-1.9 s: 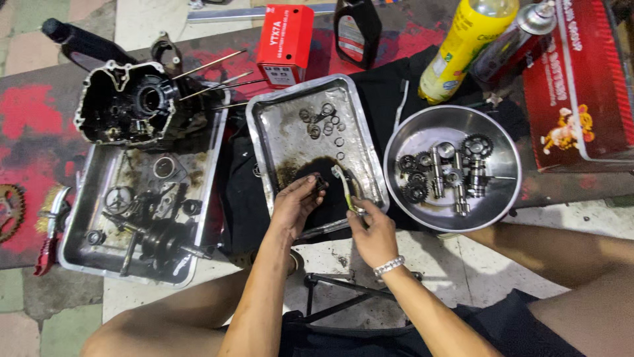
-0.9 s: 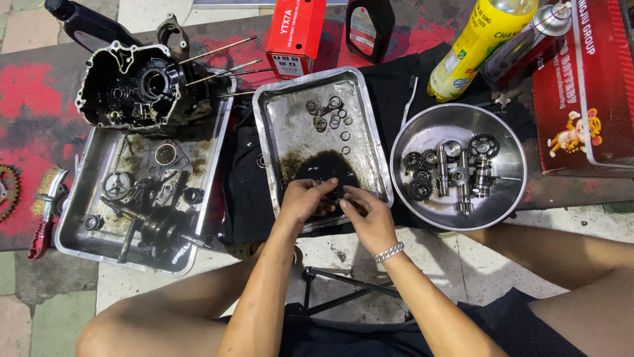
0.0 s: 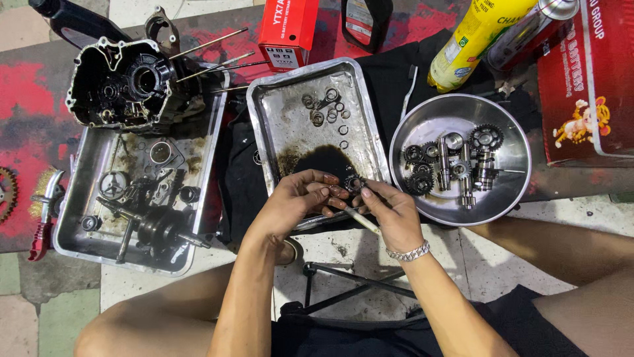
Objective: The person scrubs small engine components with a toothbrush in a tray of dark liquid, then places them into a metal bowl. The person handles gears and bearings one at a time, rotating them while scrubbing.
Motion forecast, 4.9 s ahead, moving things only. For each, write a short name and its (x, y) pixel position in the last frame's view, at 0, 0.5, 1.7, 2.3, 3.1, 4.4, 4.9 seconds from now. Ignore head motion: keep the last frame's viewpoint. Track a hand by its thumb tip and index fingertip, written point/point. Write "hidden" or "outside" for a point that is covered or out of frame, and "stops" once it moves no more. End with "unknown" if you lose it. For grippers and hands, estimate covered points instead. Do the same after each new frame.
left hand: (327, 189)/(336, 182) (333, 188)/(340, 181) (342, 186)/(338, 173) (344, 187)/(342, 175) (355, 190)/(351, 180) (347, 190)/(347, 178) (349, 191)/(346, 180)

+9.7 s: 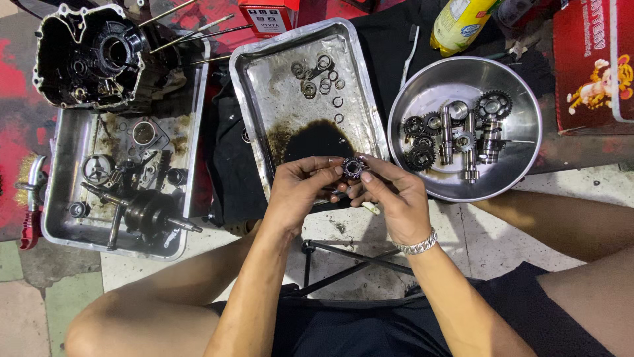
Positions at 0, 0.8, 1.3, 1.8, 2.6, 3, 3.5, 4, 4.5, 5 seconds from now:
left hand: (336, 169)/(343, 161) (340, 172)/(344, 159) (342, 173)/(345, 157) (344, 172)/(344, 158) (336, 175)/(335, 165) (340, 173)/(339, 168) (345, 175)/(344, 170) (355, 179)/(352, 164) (356, 186)/(351, 174) (347, 183)/(344, 172)
right hand: (365, 177)/(358, 158) (362, 180)/(360, 155) (361, 182)/(361, 156) (353, 185)/(356, 159) (351, 188)/(354, 170) (357, 183)/(360, 169) (362, 178)/(362, 166) (370, 177)/(364, 168) stops

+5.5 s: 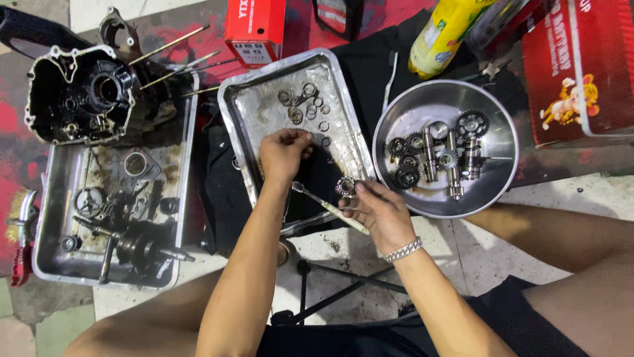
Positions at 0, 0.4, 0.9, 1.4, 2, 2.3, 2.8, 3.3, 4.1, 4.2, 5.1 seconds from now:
white and green toothbrush: (332, 209) (343, 213) (335, 212) (338, 187) (331, 189) (321, 193) (315, 199) (325, 187) (331, 188) (329, 185) (321, 197)
small dark metal gear: (346, 185) (344, 189) (312, 201) (289, 182) (293, 172) (295, 174) (296, 176) (300, 174) (300, 174) (300, 172) (294, 175)
thin metal ring clip: (311, 143) (303, 127) stops
left hand: (308, 136)/(308, 134) (328, 182)/(331, 167) (316, 212)/(308, 193) (292, 192)/(283, 174) (299, 185)/(288, 163) (302, 185)/(293, 165) (303, 184)/(295, 166) (303, 186)/(296, 165) (298, 183)/(295, 163) (298, 182)/(295, 162) (297, 179)/(297, 168)
right hand: (360, 187)/(355, 187) (357, 191)/(351, 191) (336, 202)/(336, 192) (345, 197)/(350, 191) (337, 209)/(336, 199) (328, 210)/(330, 205) (324, 214)/(324, 213) (329, 200)/(328, 197) (336, 203)/(334, 199) (334, 202)/(332, 199) (329, 216)/(331, 208)

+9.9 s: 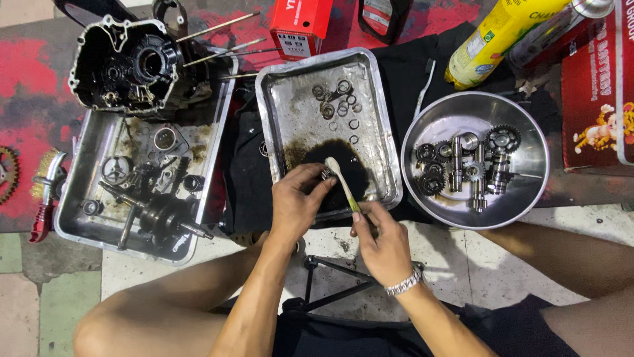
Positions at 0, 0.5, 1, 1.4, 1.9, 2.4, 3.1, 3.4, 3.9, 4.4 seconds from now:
white and green toothbrush: (349, 194) (349, 197) (361, 188) (364, 186) (349, 192) (350, 188) (361, 182) stops
left hand: (331, 180)/(325, 167) (333, 183)/(325, 170) (329, 180)/(324, 164) (327, 179)/(326, 164) (327, 176)/(324, 163) (330, 178)/(327, 167) (335, 181)/(335, 166) (334, 178)/(335, 161) (332, 180)/(332, 160) (336, 182)/(322, 149)
right hand: (356, 217)/(354, 212) (358, 219)/(358, 219) (367, 204)/(367, 203) (371, 209)/(371, 204) (357, 217)/(357, 210) (358, 211)/(358, 203) (365, 203)/(362, 200) (370, 207)/(365, 203) stops

